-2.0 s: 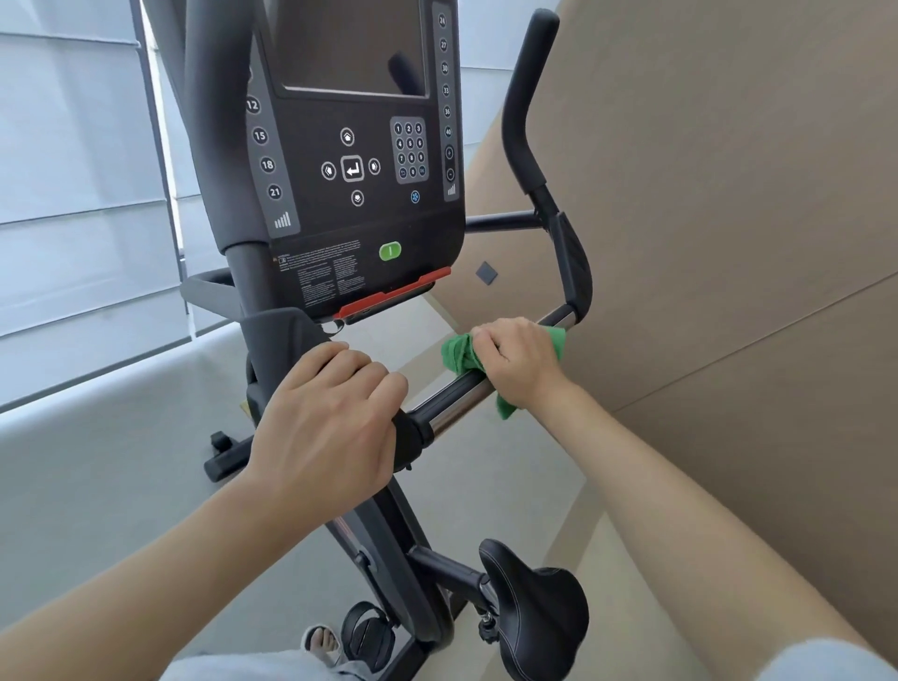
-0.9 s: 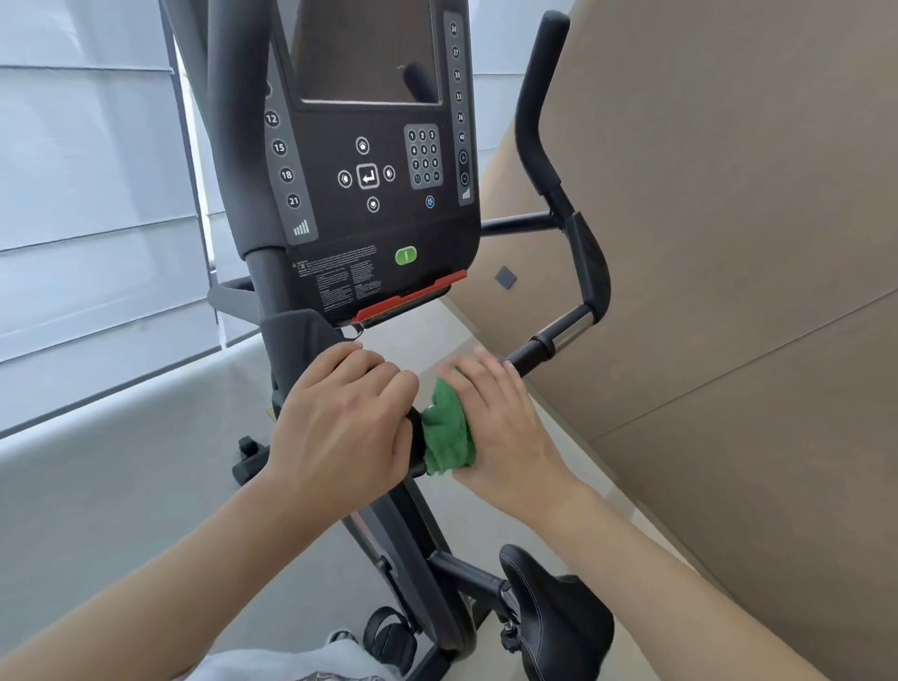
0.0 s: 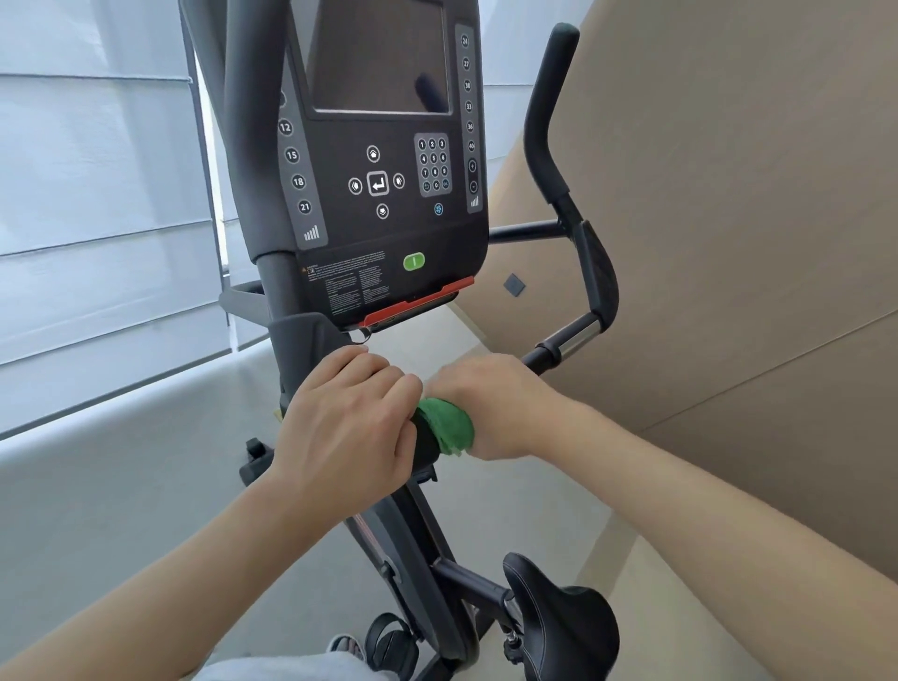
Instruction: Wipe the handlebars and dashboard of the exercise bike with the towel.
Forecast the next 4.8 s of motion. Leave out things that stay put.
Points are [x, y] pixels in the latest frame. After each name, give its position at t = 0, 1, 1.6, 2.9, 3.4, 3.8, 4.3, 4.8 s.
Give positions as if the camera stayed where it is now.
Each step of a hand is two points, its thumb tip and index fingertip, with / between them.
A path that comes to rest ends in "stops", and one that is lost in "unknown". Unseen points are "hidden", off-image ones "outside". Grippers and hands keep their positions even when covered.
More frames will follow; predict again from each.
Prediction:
green towel: [449, 424] [517, 376] [455, 404] [515, 360] [510, 364] [564, 331] [566, 337] [505, 369]
left hand: [390, 407]/[390, 415] [454, 372]/[463, 378] [416, 355]/[443, 356] [418, 362]/[435, 370] [462, 370]/[474, 377] [504, 392]/[494, 374] [469, 392]/[481, 380] [463, 412]/[485, 399]
right hand: [462, 422]/[445, 412] [534, 387]/[524, 377] [474, 403]/[458, 376] [526, 357]/[518, 346] [531, 363]/[524, 359] [574, 327]/[567, 311] [582, 348]/[573, 339] [516, 376]/[508, 364]

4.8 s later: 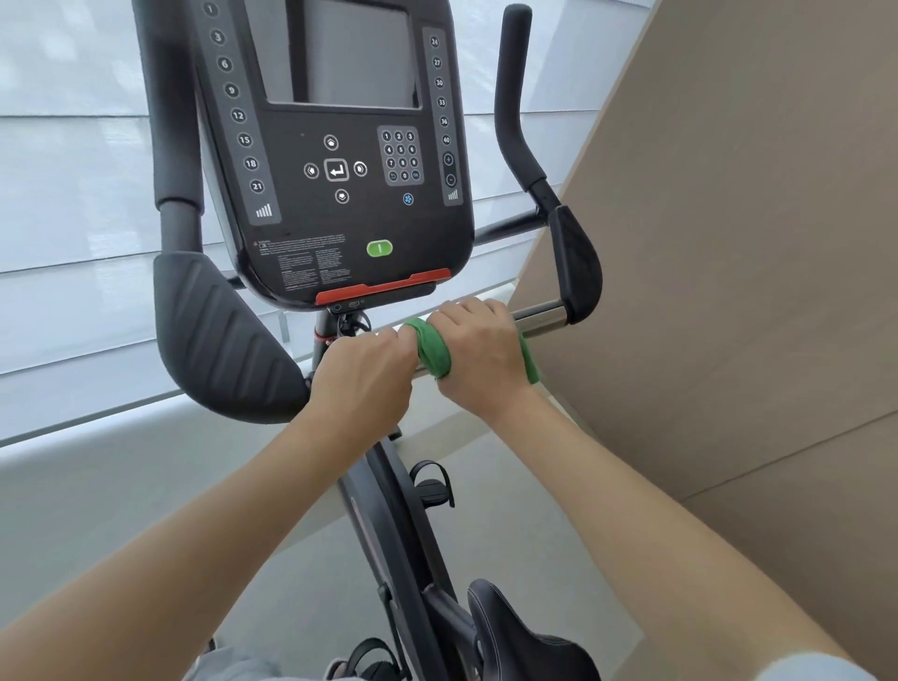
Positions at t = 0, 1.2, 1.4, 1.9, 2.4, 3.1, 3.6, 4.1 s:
green towel: [438, 348] [378, 362] [312, 486] outside outside outside outside outside
left hand: [381, 386]/[392, 368] [205, 442]/[236, 399] [150, 506]/[181, 475] outside outside outside outside outside
right hand: [450, 357]/[441, 343] [367, 424]/[333, 360] [350, 463]/[333, 421] outside outside outside outside outside

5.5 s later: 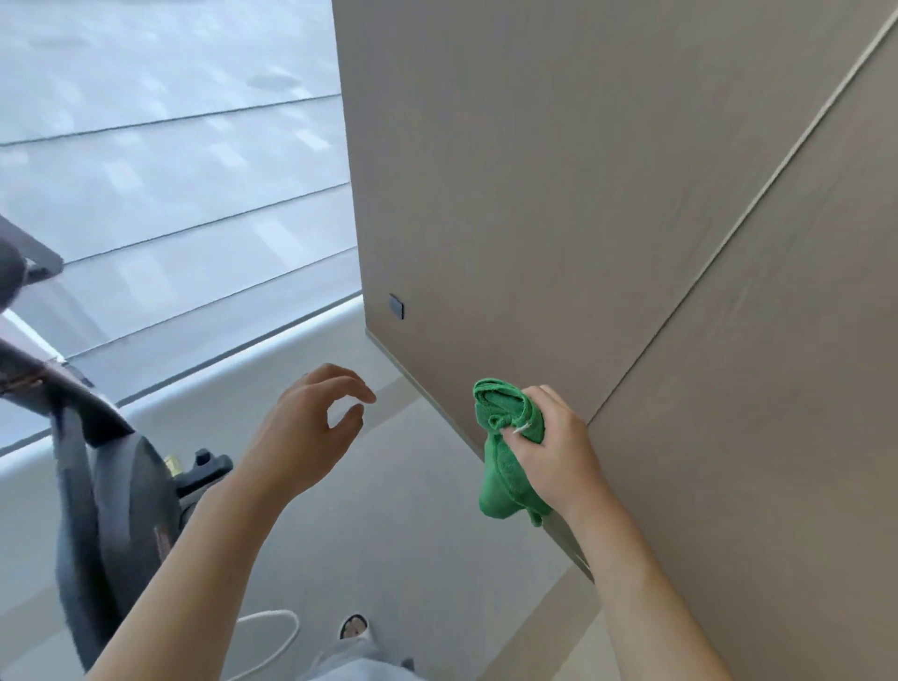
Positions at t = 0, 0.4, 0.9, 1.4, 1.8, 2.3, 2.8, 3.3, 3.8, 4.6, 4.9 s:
green towel: [507, 447] [358, 327] [228, 254] [67, 173] outside outside outside outside outside outside outside
left hand: [360, 408]/[377, 404] [222, 319]/[238, 310] [94, 280]/[102, 267] [28, 303]/[35, 289] outside outside outside outside outside outside outside
right hand: [511, 430]/[512, 421] [369, 312]/[360, 302] [228, 239]/[213, 229] [63, 153]/[45, 135] outside outside outside outside outside outside outside

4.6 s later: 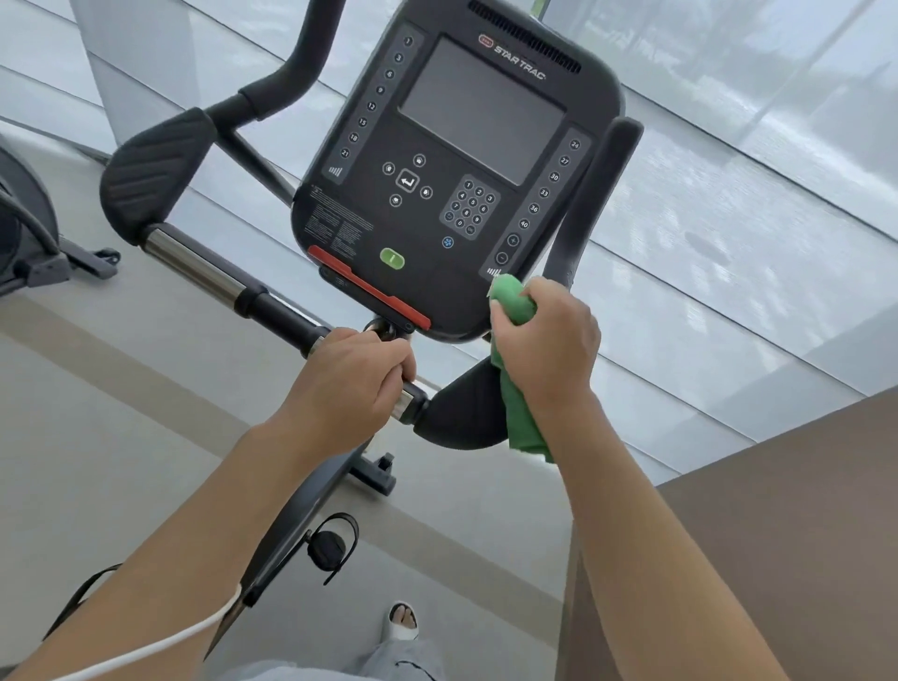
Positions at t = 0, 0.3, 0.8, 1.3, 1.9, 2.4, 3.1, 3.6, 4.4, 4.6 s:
green towel: [515, 358] [527, 334] [464, 376] [509, 325] [506, 371] [477, 362] [671, 130] [607, 163] [609, 169] [614, 161]
left hand: [392, 364]/[401, 381] [393, 366]/[399, 382] [391, 363]/[395, 380] [394, 366]/[398, 380] [378, 354]/[401, 339] [394, 353]/[421, 337] [536, 277]/[557, 269] [536, 308]/[545, 303] [526, 311]/[537, 316] [527, 313]/[536, 318]
right hand: [502, 305]/[534, 325] [498, 279]/[517, 292] [446, 378]/[439, 366] [490, 306]/[526, 318] [439, 349]/[473, 369] [495, 347]/[496, 351] [701, 101]/[687, 114] [571, 138]/[594, 153] [582, 155]/[600, 157] [598, 116]/[604, 127]

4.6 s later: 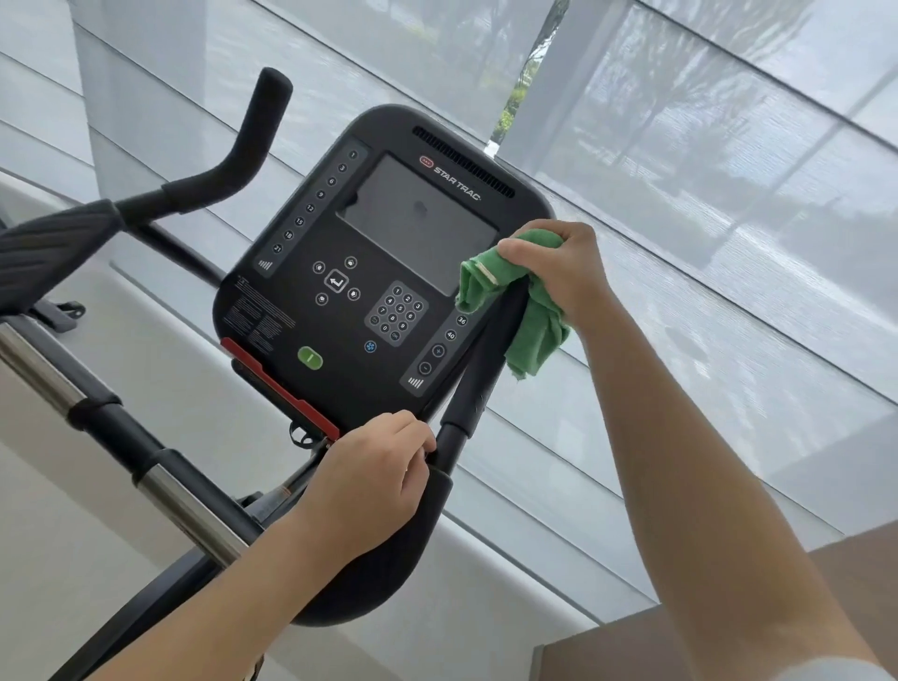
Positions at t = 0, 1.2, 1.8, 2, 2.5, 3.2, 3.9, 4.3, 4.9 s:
green towel: [519, 292] [454, 368] [435, 438] [444, 415] [438, 405] [442, 486] [429, 482] [435, 476] [440, 453]
left hand: [416, 446]/[430, 451] [403, 445]/[414, 456] [384, 445]/[399, 442] [396, 447]/[409, 444] [382, 440]/[399, 422] [358, 434]/[382, 409] [367, 464]/[377, 454] [371, 460]/[372, 473] [378, 444]/[388, 454]
right hand: [501, 248]/[509, 258] [446, 359]/[453, 365] [424, 443]/[425, 434] [427, 397]/[434, 393] [429, 393]/[430, 396] [384, 461]/[416, 467] [457, 453]/[411, 445] [444, 450]/[420, 444] [461, 454]/[435, 425]

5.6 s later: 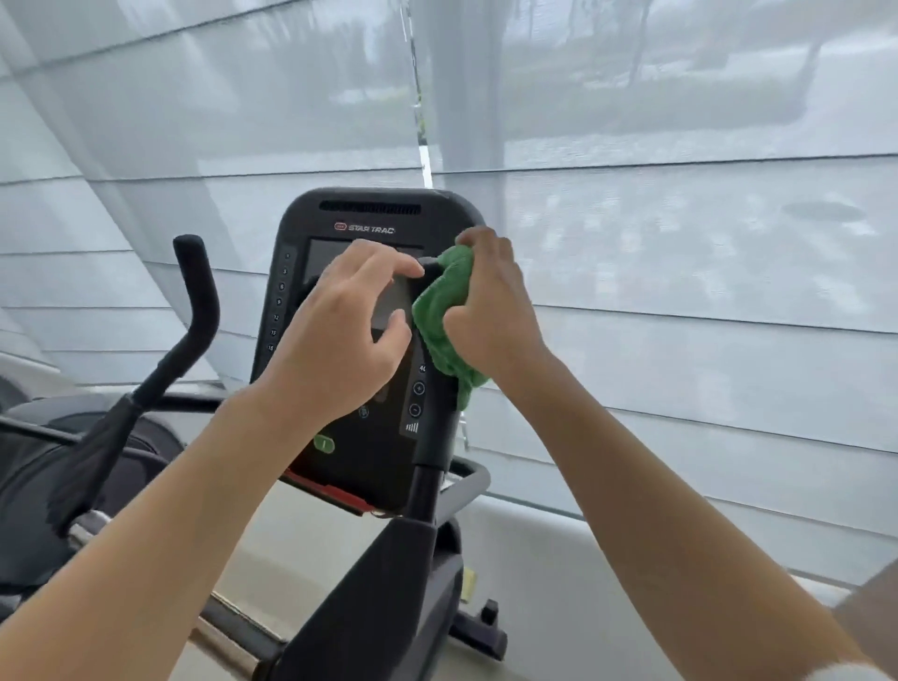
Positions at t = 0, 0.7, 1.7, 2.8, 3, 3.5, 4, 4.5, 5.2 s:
green towel: [446, 320] [451, 412] [423, 365] [424, 408] [425, 420] [426, 440] [399, 474] [344, 623] [326, 618]
left hand: [399, 317]/[417, 274] [420, 301]/[423, 258] [411, 295]/[422, 261] [403, 300]/[418, 267] [401, 296]/[416, 265] [402, 374]/[408, 305] [345, 599]/[358, 536] [235, 619]/[240, 653] [251, 610]/[244, 648]
right hand: [463, 317]/[454, 247] [450, 396]/[448, 364] [393, 321]/[419, 270] [409, 360]/[435, 325] [418, 369]/[446, 335] [424, 421]/[430, 409] [400, 527]/[408, 490] [345, 617]/[351, 577] outside/[328, 609]

